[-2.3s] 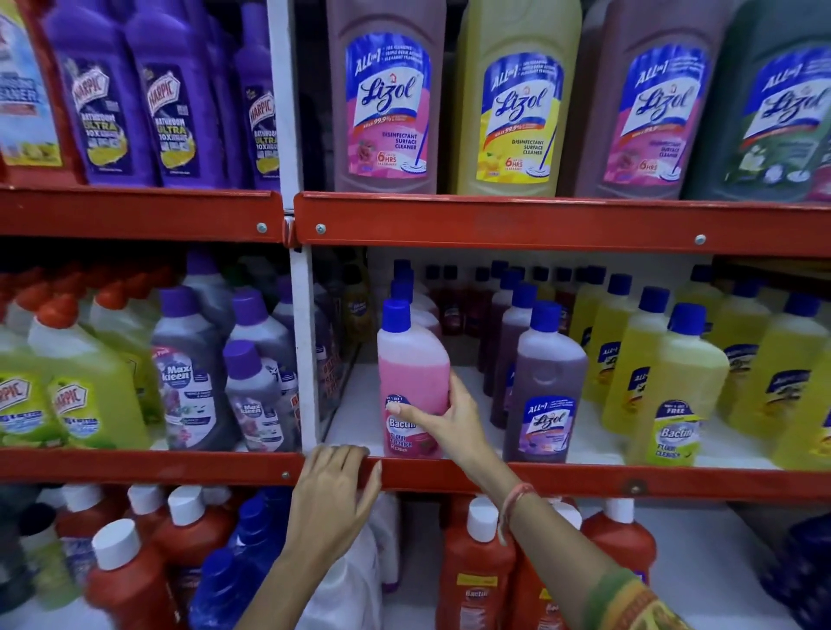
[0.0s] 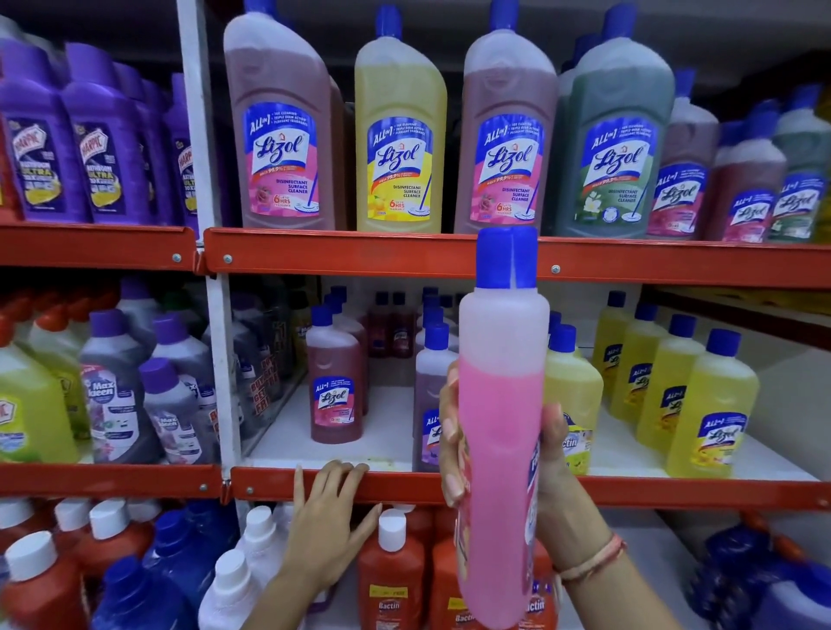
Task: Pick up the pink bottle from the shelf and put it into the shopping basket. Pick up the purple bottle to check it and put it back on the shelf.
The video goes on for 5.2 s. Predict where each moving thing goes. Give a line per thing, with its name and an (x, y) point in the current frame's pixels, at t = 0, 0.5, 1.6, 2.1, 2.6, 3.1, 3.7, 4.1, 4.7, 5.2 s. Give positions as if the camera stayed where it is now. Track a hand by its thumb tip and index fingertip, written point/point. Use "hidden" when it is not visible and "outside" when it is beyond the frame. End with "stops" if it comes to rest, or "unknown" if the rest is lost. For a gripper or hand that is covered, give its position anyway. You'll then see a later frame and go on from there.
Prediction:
pink Bactin floor cleaner bottle: (500, 429) (482, 413) outside outside outside outside hidden hidden hidden hidden
purple Lizol bottle: (434, 400) (434, 400) (434, 400) (434, 400) (434, 400) (434, 400) (434, 400) (446, 404) (495, 371) (526, 415)
left hand: (380, 502)/(367, 475) (410, 379)/(404, 341) outside outside outside outside (379, 491)/(365, 466) (386, 486)/(382, 466) stops
right hand: (513, 392)/(417, 395) (487, 462)/(458, 397) outside outside outside outside/(454, 611) (437, 442)/(475, 384) (429, 414)/(453, 388) (475, 404)/(528, 360) (553, 419)/(512, 384)

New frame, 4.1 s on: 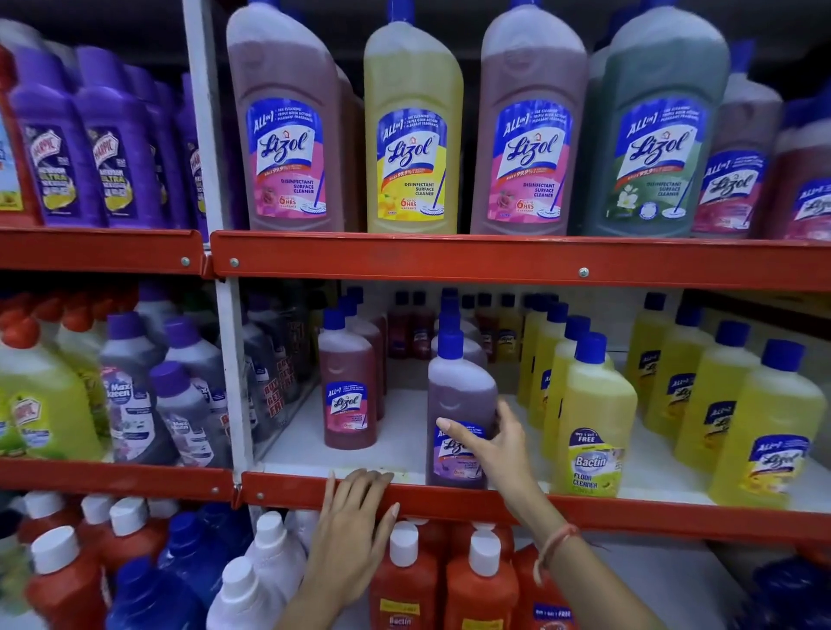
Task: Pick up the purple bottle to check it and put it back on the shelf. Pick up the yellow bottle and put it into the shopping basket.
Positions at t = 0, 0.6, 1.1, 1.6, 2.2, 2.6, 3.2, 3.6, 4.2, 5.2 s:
purple Lizol bottle: (461, 416) (511, 386) (540, 440) (528, 435) (461, 402) (461, 416) (459, 416) stops
yellow Bactin floor cleaner bottle: (593, 421) (593, 421) (593, 421) (593, 421) (593, 421) (593, 421) (593, 421) (593, 421) (591, 419) (671, 424)
left hand: (396, 501)/(394, 478) (397, 505)/(391, 477) (397, 503)/(391, 480) (397, 497)/(394, 480) (394, 501)/(393, 480) (393, 500)/(395, 481) (391, 497)/(394, 487) (413, 496)/(416, 473) (562, 517)/(544, 487) (569, 544)/(543, 479)
right hand: (441, 427)/(469, 398) (487, 425)/(548, 377) (572, 458)/(529, 405) (559, 447)/(506, 405) (447, 415)/(464, 372) (449, 423)/(466, 388) (446, 424)/(465, 393) (479, 437)/(501, 397) (576, 464)/(592, 419) (648, 483)/(705, 412)

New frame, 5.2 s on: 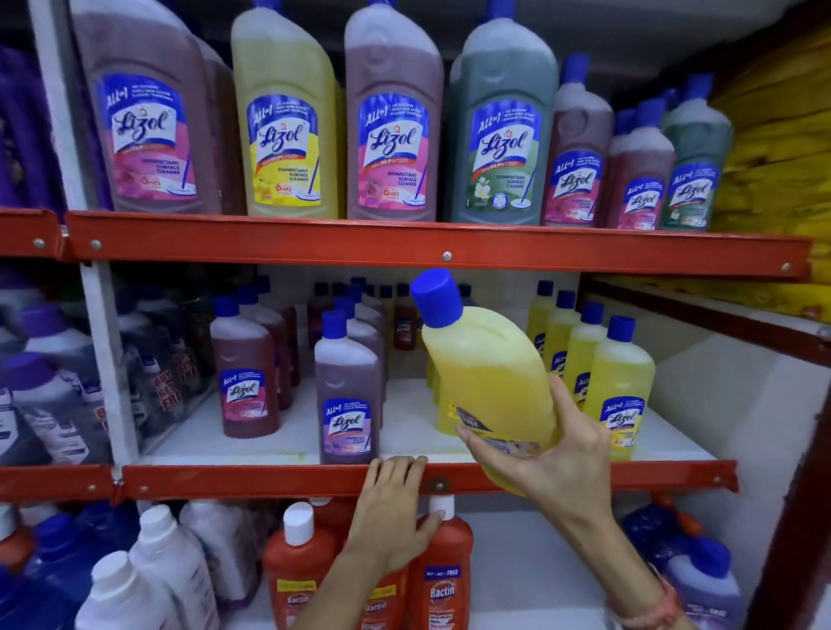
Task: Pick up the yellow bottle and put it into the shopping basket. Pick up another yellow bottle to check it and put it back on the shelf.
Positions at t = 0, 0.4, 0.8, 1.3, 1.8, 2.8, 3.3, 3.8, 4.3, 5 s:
yellow Bactin floor cleaner bottle: (491, 383) (501, 367) (503, 393) (506, 423) (497, 444) outside outside outside hidden hidden
left hand: (443, 505)/(427, 450) (431, 517)/(424, 472) (424, 531)/(420, 461) (435, 503)/(430, 461) (490, 409)/(471, 362) outside outside outside (467, 534)/(462, 496) (466, 455)/(448, 436)
right hand: (463, 433)/(515, 371) (486, 443)/(481, 376) unknown

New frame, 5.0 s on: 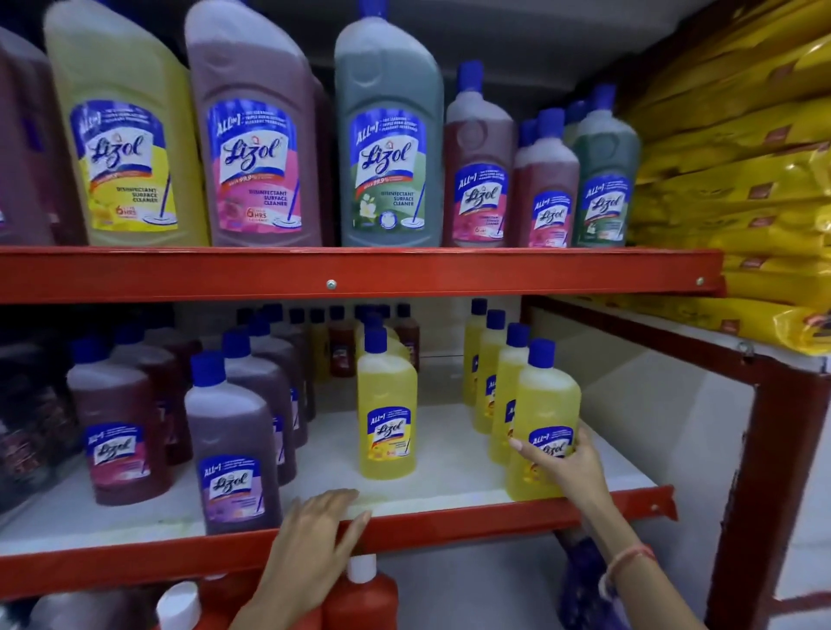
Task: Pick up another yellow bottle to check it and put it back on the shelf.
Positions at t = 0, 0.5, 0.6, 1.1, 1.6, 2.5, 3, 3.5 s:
yellow Lizol bottle: (543, 425) (505, 402) (485, 403) (435, 400) (458, 396) (522, 400) (541, 421) (539, 423)
left hand: (365, 517)/(361, 485) (361, 529)/(358, 518) (361, 530)/(357, 518) (360, 556)/(357, 517) (359, 571)/(356, 523) (364, 542)/(358, 507) stops
right hand: (512, 446)/(546, 422) (470, 425)/(513, 387) (445, 433)/(498, 392) (410, 446)/(475, 384) (421, 447)/(437, 380) (497, 431)/(517, 380) (525, 441)/(541, 406) (518, 444)/(540, 403)

